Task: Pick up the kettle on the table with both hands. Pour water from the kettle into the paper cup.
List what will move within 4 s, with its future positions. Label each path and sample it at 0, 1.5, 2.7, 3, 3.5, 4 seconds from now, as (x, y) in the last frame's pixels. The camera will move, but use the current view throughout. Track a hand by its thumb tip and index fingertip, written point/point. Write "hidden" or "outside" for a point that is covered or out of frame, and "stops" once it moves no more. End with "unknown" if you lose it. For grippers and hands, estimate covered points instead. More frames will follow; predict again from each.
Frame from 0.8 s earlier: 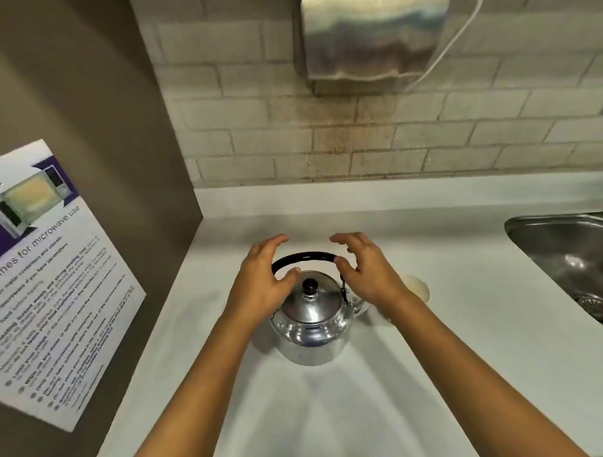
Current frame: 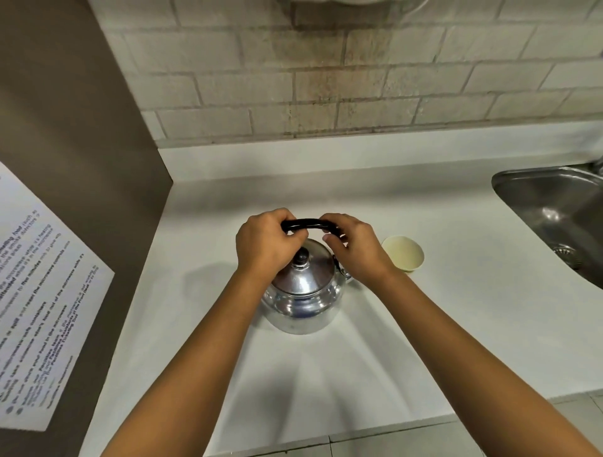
silver kettle with black handle: (301, 282) (342, 267) (351, 249) (351, 245) (355, 242) (358, 241)
left hand: (302, 228)/(298, 230) (350, 208)/(346, 205) (374, 193)/(368, 187) (378, 192)/(372, 186) (381, 190)/(375, 185) (385, 189)/(377, 182)
right hand: (324, 235)/(318, 219) (340, 295)/(364, 248) (340, 280)/(357, 245) (340, 277)/(357, 243) (341, 274)/(364, 242) (342, 272)/(371, 243)

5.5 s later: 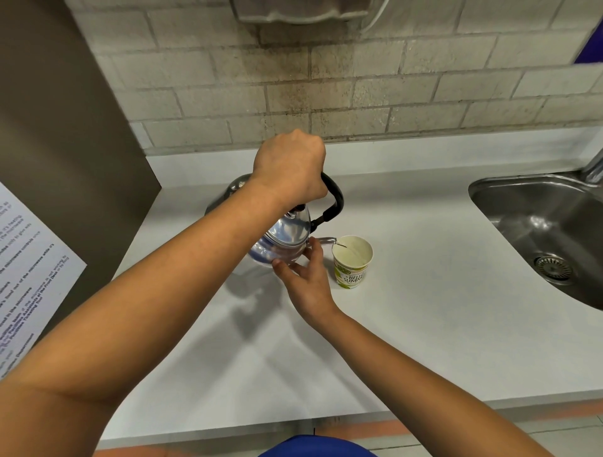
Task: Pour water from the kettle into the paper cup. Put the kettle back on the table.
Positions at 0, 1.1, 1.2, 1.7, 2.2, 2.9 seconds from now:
silver kettle with black handle: (273, 225) (274, 224) (274, 224) (258, 247) (248, 267) (245, 277)
left hand: (315, 180)/(310, 174) (316, 178)/(310, 171) (314, 179)/(309, 172) (275, 194)/(271, 193) (248, 216)/(245, 214) (242, 230)/(240, 227)
right hand: (274, 256)/(298, 232) (272, 255)/(298, 232) (273, 256)/(298, 230) (264, 276)/(296, 240) (257, 290)/(286, 251) (260, 298)/(277, 259)

